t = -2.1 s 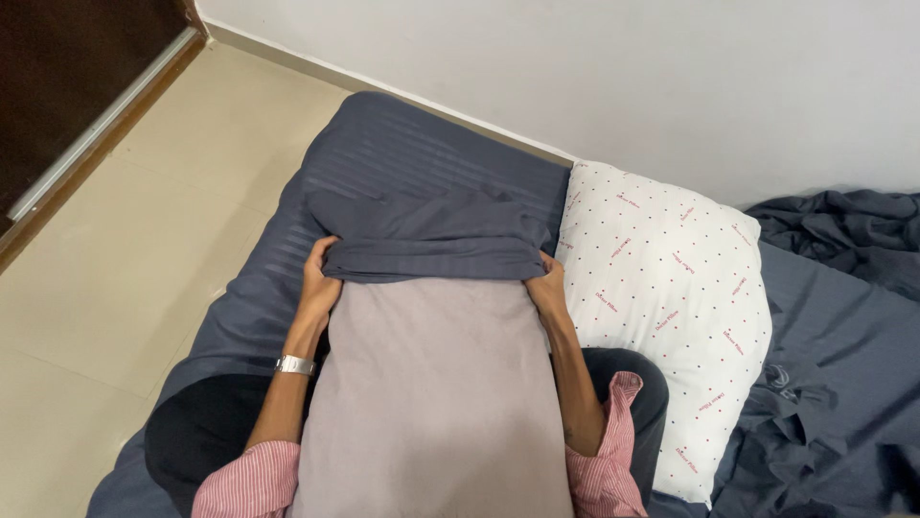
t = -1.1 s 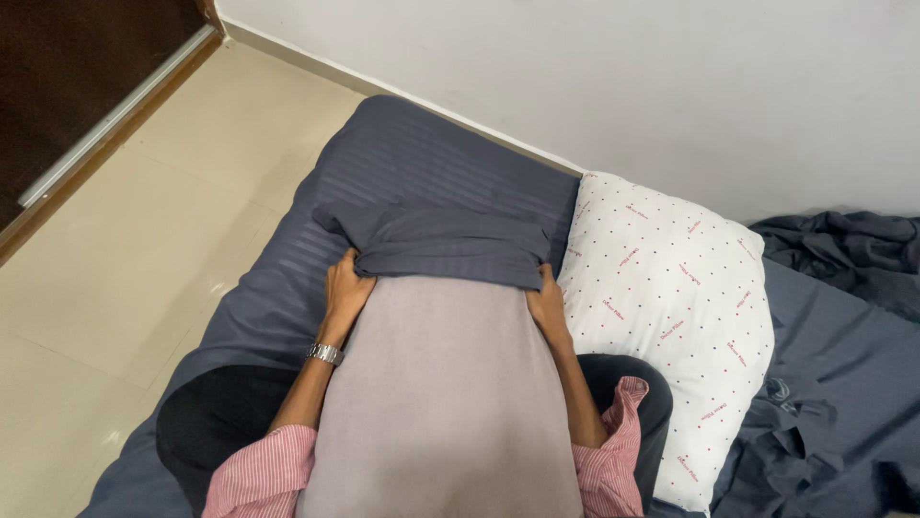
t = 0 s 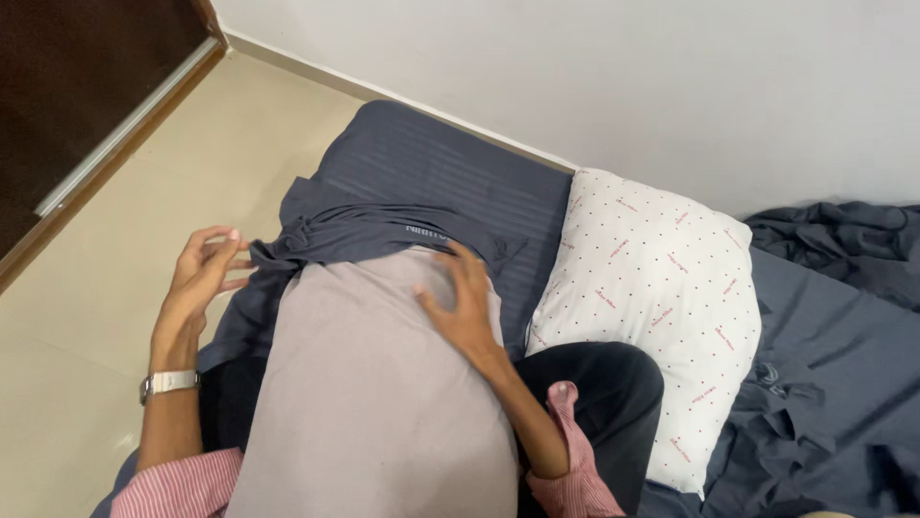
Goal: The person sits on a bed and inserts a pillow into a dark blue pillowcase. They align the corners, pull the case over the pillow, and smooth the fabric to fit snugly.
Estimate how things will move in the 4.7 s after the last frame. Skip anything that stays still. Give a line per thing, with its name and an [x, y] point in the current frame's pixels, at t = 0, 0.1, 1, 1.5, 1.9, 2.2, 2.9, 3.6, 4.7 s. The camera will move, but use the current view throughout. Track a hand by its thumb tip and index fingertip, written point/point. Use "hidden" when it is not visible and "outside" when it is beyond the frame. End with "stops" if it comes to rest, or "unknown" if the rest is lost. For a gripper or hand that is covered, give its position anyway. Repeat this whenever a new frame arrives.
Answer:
pinkish-grey pillow: [385, 381] [385, 376] [426, 362] [439, 358] [433, 365] stops
dark blue pillowcase: [381, 230] [398, 231] [429, 246] [426, 231] [435, 237] [443, 238] [433, 239] stops
left hand: [260, 245]/[243, 236] [298, 249]/[262, 222] [376, 283]/[379, 255] [454, 281]/[453, 222] [444, 275]/[437, 266] [434, 275]/[433, 246] [418, 261]/[413, 236] [434, 274]/[436, 262] [352, 262]/[347, 238]
right hand: [418, 292]/[438, 258] [476, 277]/[513, 254] [490, 276]/[501, 254] [478, 280]/[498, 237] [476, 273]/[482, 255] [457, 295]/[465, 285] [470, 284]/[464, 256] [458, 267]/[476, 261] [509, 272]/[511, 251]

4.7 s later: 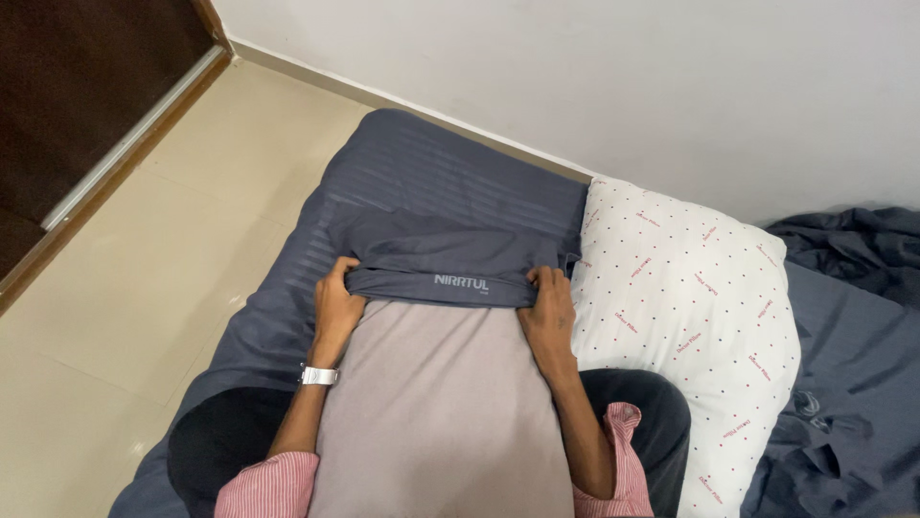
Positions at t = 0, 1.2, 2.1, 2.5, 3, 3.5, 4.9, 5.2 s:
dark blue pillowcase: [446, 262] [454, 264] [446, 252] [445, 250] [443, 263] [449, 243] [456, 254] [438, 253]
left hand: [364, 290]/[358, 264] [376, 295]/[367, 276] [369, 294]/[382, 271] [386, 286]/[388, 265] [381, 315]/[392, 293] [452, 287]/[454, 246] [431, 298]/[442, 274] [346, 307]/[346, 278]
right hand: [530, 302]/[533, 280] [528, 286]/[531, 282] [505, 287]/[512, 270] [511, 277]/[514, 262] [496, 296]/[500, 289] [498, 287]/[494, 267] [507, 282]/[515, 282] [503, 280]/[511, 271]

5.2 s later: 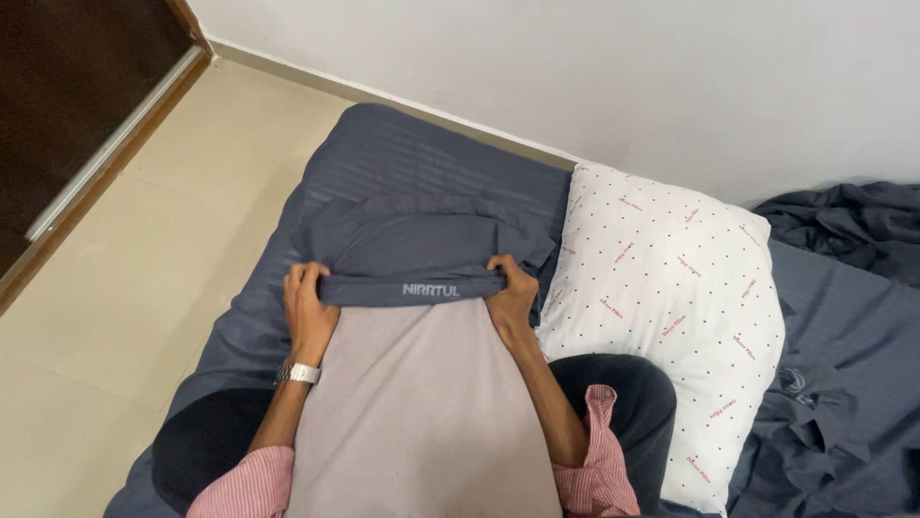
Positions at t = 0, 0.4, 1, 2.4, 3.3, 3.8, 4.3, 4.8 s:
pinkish-grey pillow: [420, 400] [420, 398] [422, 393] [431, 382] [427, 382] [429, 382] [423, 391] [427, 400]
left hand: [330, 307]/[329, 279] [333, 286]/[312, 267] [329, 283]/[314, 258] [341, 270]/[331, 254] [333, 281]/[328, 272] [351, 285]/[364, 244] [393, 288]/[414, 258] [419, 314]/[412, 299]
right hand: [486, 275]/[493, 266] [498, 281]/[517, 255] [495, 275]/[494, 250] [502, 261]/[505, 257] [504, 269]/[514, 265] [493, 279]/[491, 251] [466, 288]/[457, 255] [462, 295]/[466, 278]

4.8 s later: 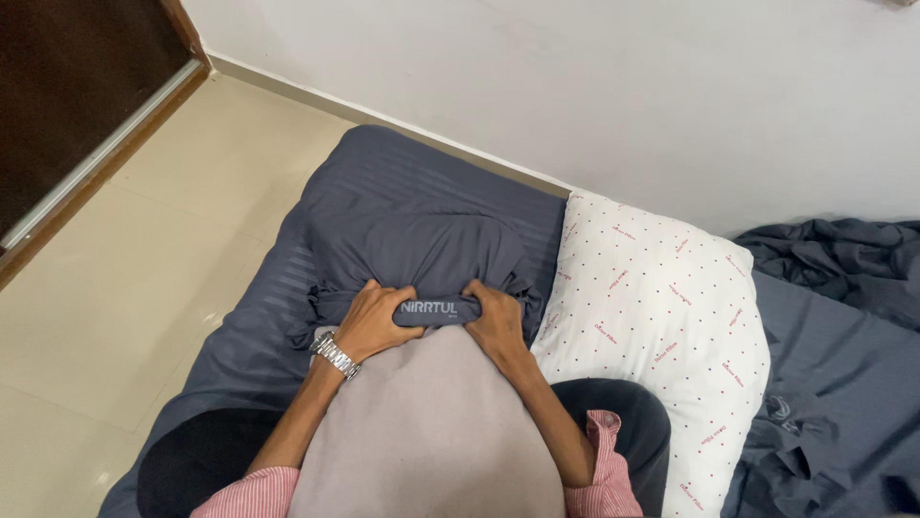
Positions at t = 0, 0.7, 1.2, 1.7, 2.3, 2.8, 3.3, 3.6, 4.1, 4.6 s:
pinkish-grey pillow: [427, 413] [441, 405] [444, 408] [431, 401] [424, 397] [423, 399] [427, 400] [427, 394] stops
dark blue pillowcase: [427, 262] [422, 249] [426, 259] [432, 263] [427, 260] [421, 260] [428, 260] [428, 240] [426, 253] [419, 255]
left hand: [419, 327]/[412, 311] [458, 287]/[476, 259] [452, 309]/[465, 281] [389, 280]/[384, 262] [327, 244]/[313, 235] [324, 258]/[313, 247] [328, 295]/[320, 258] [323, 268]/[308, 233] [336, 298]/[327, 262] [322, 278]/[313, 261]
right hand: [462, 308]/[466, 291] [470, 294]/[474, 286] [471, 295]/[500, 251] [530, 240]/[526, 245] [533, 247]/[546, 229] [514, 256]/[525, 231] [532, 244]/[541, 226] [543, 230]/[554, 213] [522, 254]/[529, 245] [516, 265]/[525, 265]

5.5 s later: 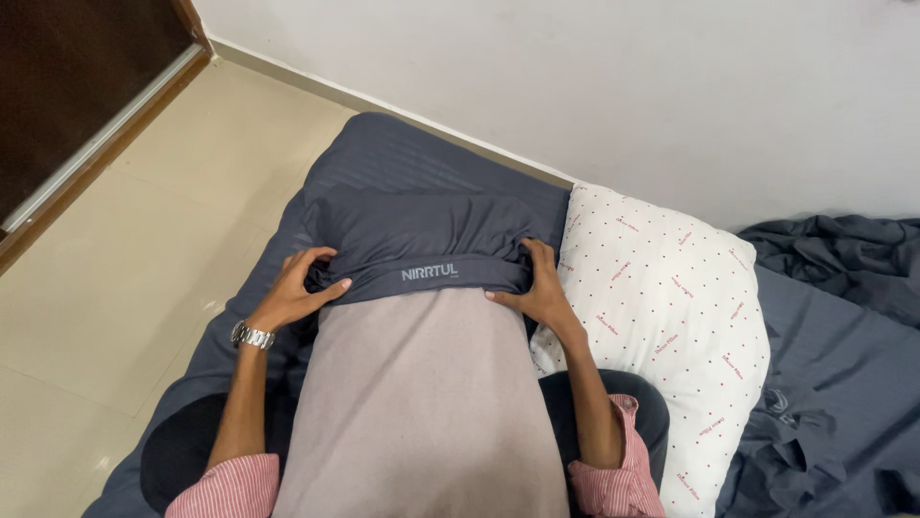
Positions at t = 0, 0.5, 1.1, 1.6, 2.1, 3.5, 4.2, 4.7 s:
dark blue pillowcase: [423, 242] [424, 246] [426, 241] [424, 239] [423, 223] [412, 228] [419, 237] [418, 236]
left hand: [349, 288]/[335, 254] [401, 308]/[402, 282] [365, 294]/[369, 271] [338, 307]/[334, 273] [331, 270]/[322, 268] [344, 273]/[347, 249] [327, 303]/[316, 273] [342, 281]/[334, 259]
right hand: [488, 297]/[520, 239] [473, 301]/[474, 278] [506, 294]/[506, 271] [508, 310]/[503, 275] [522, 277]/[527, 277] [450, 277]/[435, 252] [517, 287]/[512, 264] [471, 287]/[468, 260]

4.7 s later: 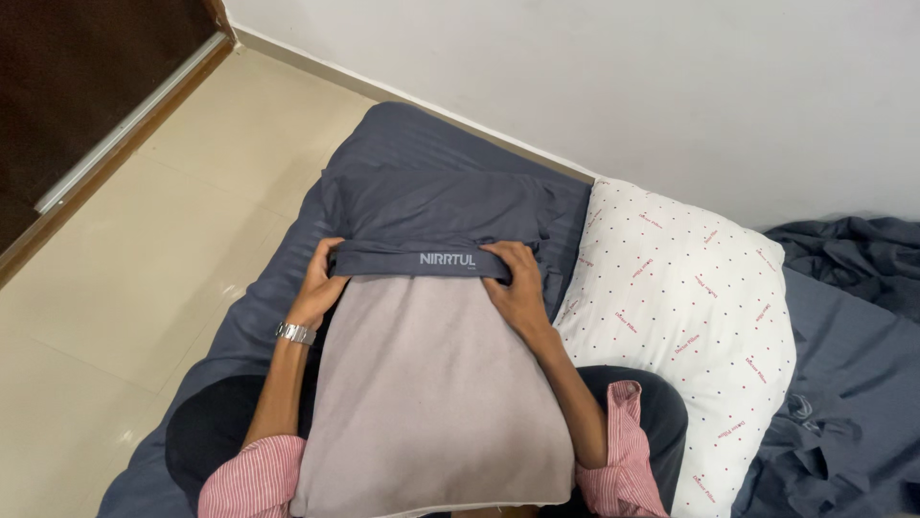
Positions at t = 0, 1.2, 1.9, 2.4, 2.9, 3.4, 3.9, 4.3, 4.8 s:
left hand: [358, 264]/[350, 243] [345, 260]/[339, 252] [357, 281]/[351, 251] [343, 286]/[338, 250] [371, 289]/[391, 252] [383, 282]/[387, 252] [373, 283]/[378, 254] [342, 279]/[334, 249] [342, 279]/[346, 251]
right hand: [486, 274]/[484, 247] [393, 282]/[381, 266] [419, 248]/[418, 249] [406, 284]/[393, 258] [431, 257]/[438, 222] [471, 204]/[494, 176] [498, 200]/[506, 177] [493, 262]/[504, 230] [512, 289]/[518, 269]

